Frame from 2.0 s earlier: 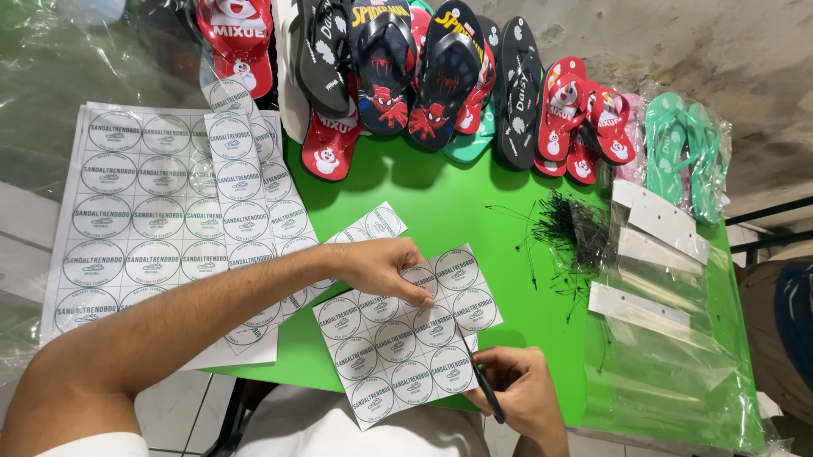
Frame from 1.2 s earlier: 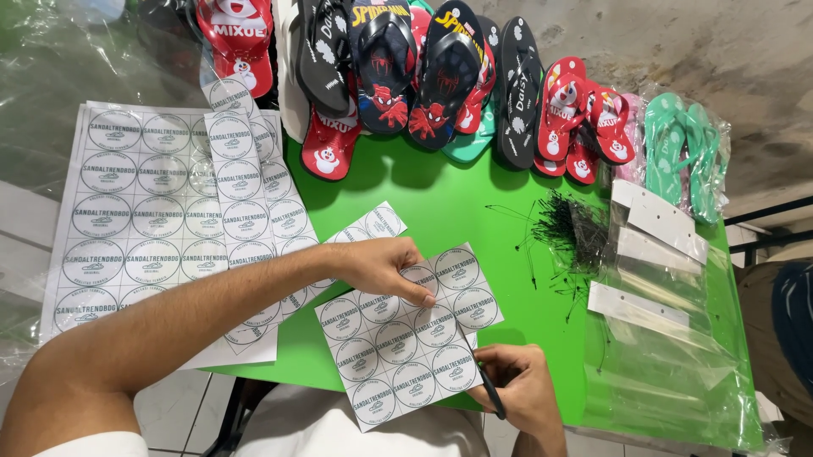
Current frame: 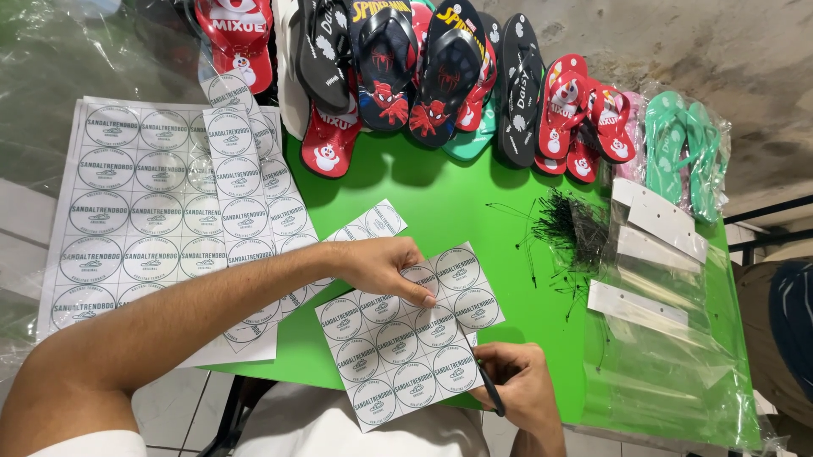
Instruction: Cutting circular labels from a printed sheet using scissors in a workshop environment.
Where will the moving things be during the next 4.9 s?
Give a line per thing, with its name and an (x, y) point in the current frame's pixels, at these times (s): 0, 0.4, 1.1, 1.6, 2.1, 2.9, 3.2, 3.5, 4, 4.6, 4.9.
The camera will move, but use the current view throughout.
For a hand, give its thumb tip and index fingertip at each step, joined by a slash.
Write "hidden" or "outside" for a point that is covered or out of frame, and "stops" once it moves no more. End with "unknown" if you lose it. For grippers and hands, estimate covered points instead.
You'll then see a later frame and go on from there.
left hand: (434, 306)/(410, 308) (434, 308)/(394, 288) (436, 309)/(395, 291) (436, 311)/(391, 282) (435, 310)/(392, 283) (437, 312)/(392, 288) (437, 310)/(397, 296) (437, 310)/(396, 295) (439, 309)/(395, 293) stops

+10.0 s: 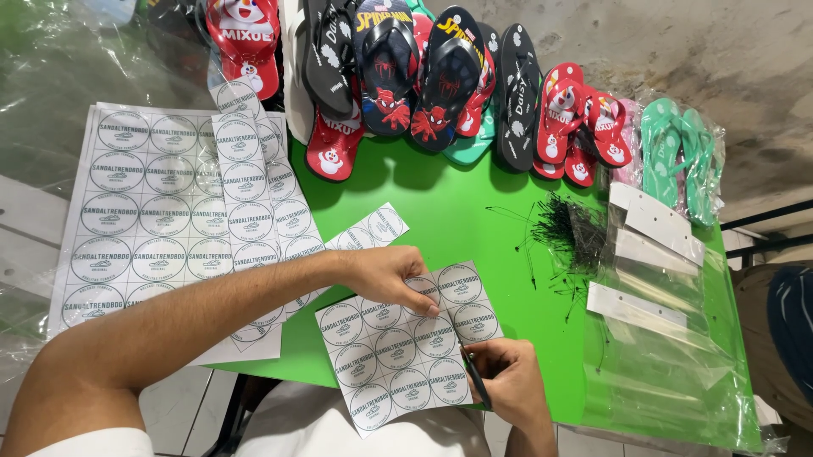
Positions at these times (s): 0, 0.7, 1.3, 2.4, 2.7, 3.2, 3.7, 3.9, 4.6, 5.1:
partly cut sheet of round labels: (408, 345) (410, 338) (408, 347) (486, 258) (485, 261) (492, 247) (489, 227) (505, 224) (511, 259) (500, 263)
black-handled scissors: (469, 363) (543, 356) (520, 332) (546, 319) (533, 317) (528, 314) (546, 330) (554, 337) (540, 345) (535, 351)
left hand: (438, 317)/(394, 291) (435, 308)/(391, 283) (424, 332)/(422, 325) (442, 299)/(470, 262) (446, 283)/(462, 243) (449, 270)/(469, 251) (439, 254)/(466, 219) (436, 245)/(462, 224) (440, 250)/(437, 237) (441, 291)/(447, 291)
right hand: (458, 373)/(459, 356) (514, 364)/(521, 346) (485, 330)/(506, 311) (519, 317)/(536, 301) (510, 321)/(526, 309) (508, 309)/(516, 299) (550, 324)/(523, 279) (550, 326)/(539, 276) (527, 342)/(518, 283) (519, 350)/(517, 301)

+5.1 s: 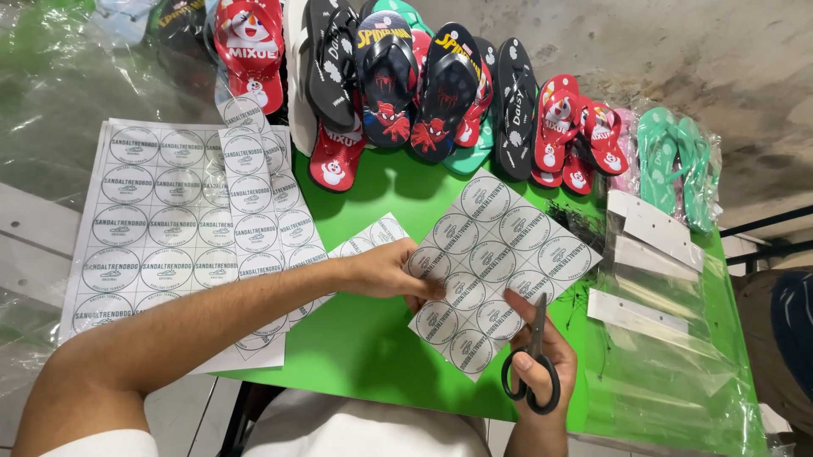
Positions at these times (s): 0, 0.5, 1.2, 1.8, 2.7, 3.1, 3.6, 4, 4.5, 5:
partly cut sheet of round labels: (498, 269) (489, 249) (485, 241) (466, 213) (458, 211) stops
black-handled scissors: (533, 355) (527, 345) (522, 343) (512, 350) (460, 358) stops
left hand: (440, 297)/(446, 297) (444, 299)/(448, 284) (449, 286)/(466, 263) (446, 260)/(449, 242) (447, 259)/(452, 248) (448, 261)/(452, 249) (448, 259)/(446, 247) (447, 260)/(447, 253) stops
right hand: (517, 354)/(515, 306) (508, 342)/(507, 295) (500, 338)/(505, 289) (489, 356)/(492, 359) (439, 363)/(444, 370) stops

